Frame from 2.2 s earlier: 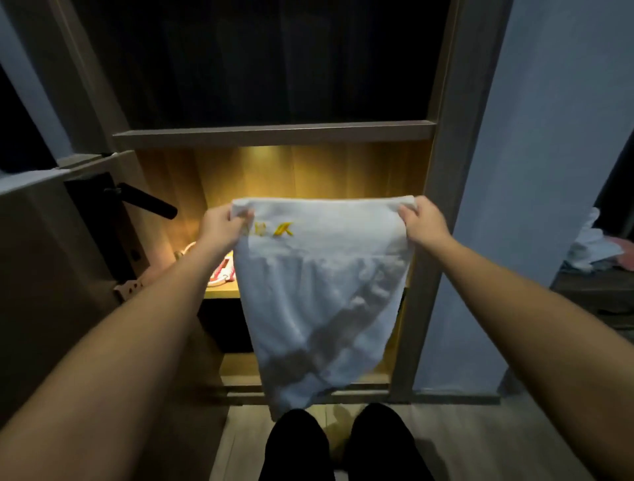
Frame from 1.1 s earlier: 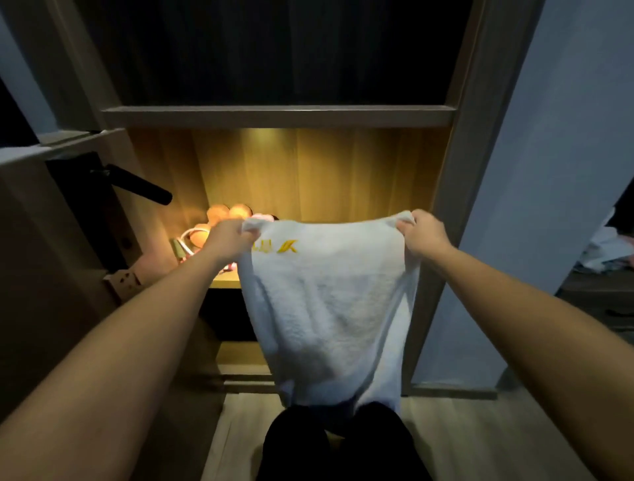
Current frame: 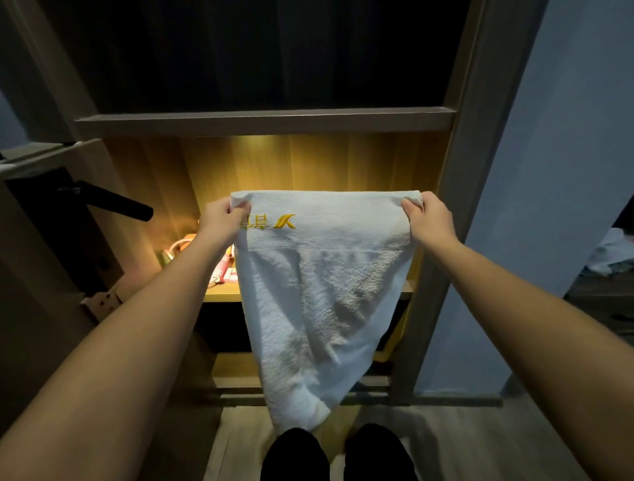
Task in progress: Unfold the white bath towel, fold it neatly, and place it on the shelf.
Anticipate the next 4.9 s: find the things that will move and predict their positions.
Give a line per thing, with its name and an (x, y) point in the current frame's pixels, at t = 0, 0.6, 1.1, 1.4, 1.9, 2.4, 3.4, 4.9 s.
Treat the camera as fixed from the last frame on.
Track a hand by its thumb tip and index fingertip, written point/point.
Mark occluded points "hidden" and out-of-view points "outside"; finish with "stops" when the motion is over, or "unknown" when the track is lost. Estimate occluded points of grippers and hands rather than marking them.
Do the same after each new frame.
white towel with gold logo: (319, 288) (329, 315) outside hidden outside outside outside outside
left hand: (247, 203)/(252, 207) (227, 226)/(234, 227) (62, 333)/(110, 330) unknown
right hand: (405, 198)/(406, 200) (428, 216)/(426, 219) (627, 320)/(580, 313) unknown

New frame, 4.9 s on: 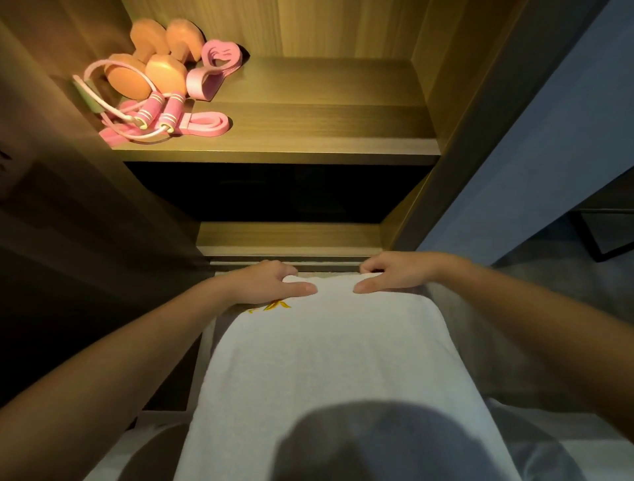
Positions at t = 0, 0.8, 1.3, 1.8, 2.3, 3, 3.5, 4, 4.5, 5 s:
white towel with gold logo: (337, 382) (350, 379) (323, 189) (339, 234) (328, 305) (322, 259) (326, 322) outside (342, 435) (340, 423)
left hand: (314, 285)/(297, 293) (278, 276)/(270, 256) (160, 15)/outside (204, 137)/(178, 103) (205, 200)/(179, 171) (169, 120)/(140, 99) (181, 199)/(151, 167) outside/(87, 327) (244, 311)/(237, 312) (233, 291)/(220, 296)
right hand: (352, 286)/(367, 291) (431, 259)/(411, 252) (563, 46)/outside (525, 116)/(524, 97) (484, 216)/(481, 186) (482, 140)/(476, 122) (495, 230)/(495, 217) outside/(597, 310) (431, 307)/(423, 303) (409, 284)/(421, 288)

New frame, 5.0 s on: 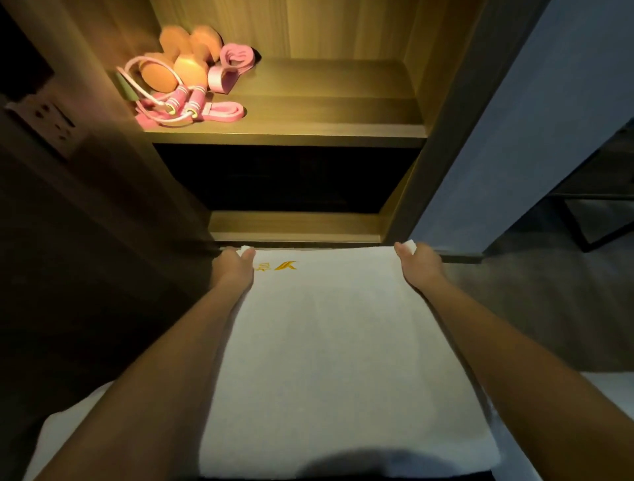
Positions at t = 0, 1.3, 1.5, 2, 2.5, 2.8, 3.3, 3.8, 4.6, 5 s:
white towel with gold logo: (339, 359) (333, 339) (331, 341) (329, 334) (330, 330) (329, 329) (330, 336) (330, 334) (331, 351) (330, 350)
left hand: (248, 247)/(236, 254) (246, 270)/(236, 287) (244, 285)/(239, 305) (236, 314)/(232, 330) (230, 328)/(225, 344) (229, 325)/(218, 335) (292, 317)/(275, 280) (297, 336)/(275, 300) (240, 310)/(222, 297) (316, 294)/(309, 267)
right hand: (399, 242)/(410, 249) (407, 263)/(414, 278) (408, 276)/(411, 295) (420, 298)/(419, 319) (429, 319)/(430, 337) (433, 319)/(433, 341) (372, 317)/(385, 277) (369, 331)/(388, 295) (414, 302)/(426, 291) (343, 297)/(352, 267)

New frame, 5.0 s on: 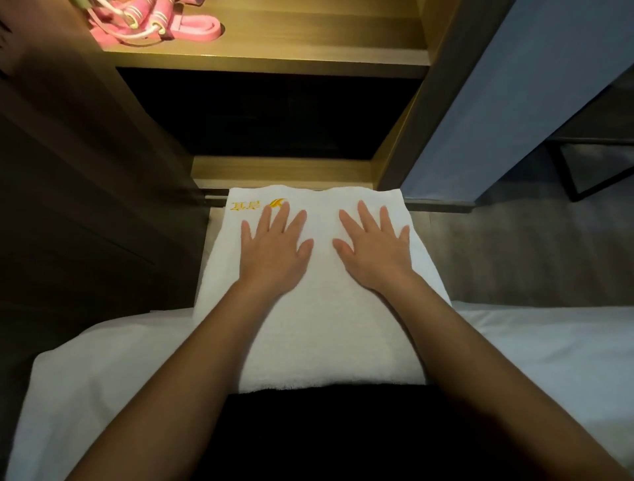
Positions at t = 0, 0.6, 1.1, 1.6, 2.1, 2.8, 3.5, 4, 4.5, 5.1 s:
left hand: (306, 235)/(299, 207) (257, 221)/(229, 218) (241, 197)/(227, 217) (265, 181)/(243, 164) (297, 205)/(284, 186) (236, 193)/(221, 202) (303, 174)/(289, 192) (301, 197)/(300, 178) (281, 234)/(252, 212) (223, 249)/(219, 268)
right hand: (335, 238)/(345, 207) (372, 217)/(401, 212) (387, 193)/(393, 213) (372, 184)/(386, 165) (341, 206)/(352, 190) (383, 192)/(391, 205) (322, 172)/(334, 198) (323, 200)/(328, 181) (357, 224)/(375, 205) (411, 242)/(411, 262)

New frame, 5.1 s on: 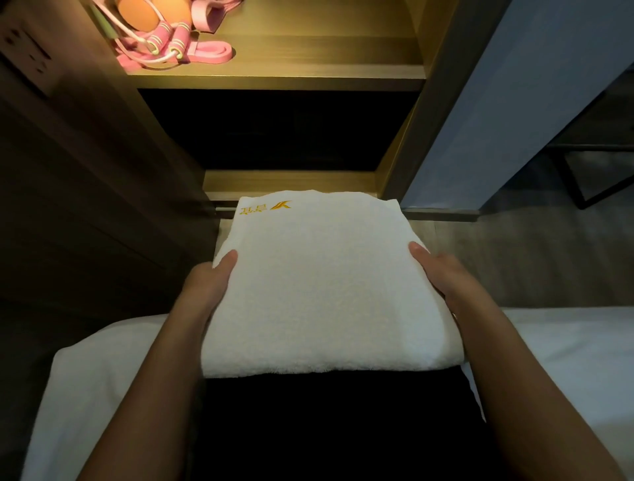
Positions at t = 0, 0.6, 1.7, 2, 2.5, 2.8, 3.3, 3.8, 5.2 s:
white towel with gold logo: (327, 286) (325, 275) (327, 271) (325, 261) (328, 261) (326, 261) (323, 251) (314, 240) (312, 232)
left hand: (231, 250)/(228, 270) (227, 280)/(222, 295) (280, 323)/(302, 286) (256, 311)/(273, 278) (223, 308)/(227, 272) (197, 277)/(198, 252) (189, 230)/(193, 238) (208, 262)/(204, 248) (230, 258)/(245, 223)
right hand: (411, 242)/(412, 263) (420, 266)/(424, 286) (376, 312)/(351, 270) (392, 298)/(377, 256) (431, 296)/(427, 262) (466, 261)/(455, 246) (445, 239)/(427, 233) (422, 213)/(419, 207) (343, 262)/(329, 223)

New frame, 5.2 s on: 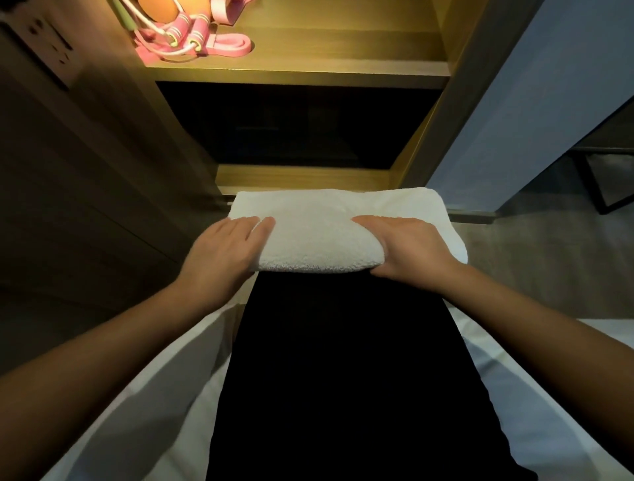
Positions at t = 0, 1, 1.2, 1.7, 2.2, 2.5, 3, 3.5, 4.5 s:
left hand: (248, 256)/(264, 221) (322, 251)/(325, 221) (324, 246)/(326, 219) (323, 242)/(327, 213) (320, 249)/(323, 219) (318, 245)/(318, 222) (280, 253)/(279, 220) (256, 264)/(261, 225) (329, 244)/(320, 218)
right hand: (362, 264)/(349, 224) (388, 252)/(383, 224) (396, 249)/(391, 221) (411, 256)/(413, 224) (356, 242)/(351, 223) (352, 245)/(351, 226) (353, 243)/(351, 227) (349, 246)/(349, 227) (384, 249)/(386, 224)

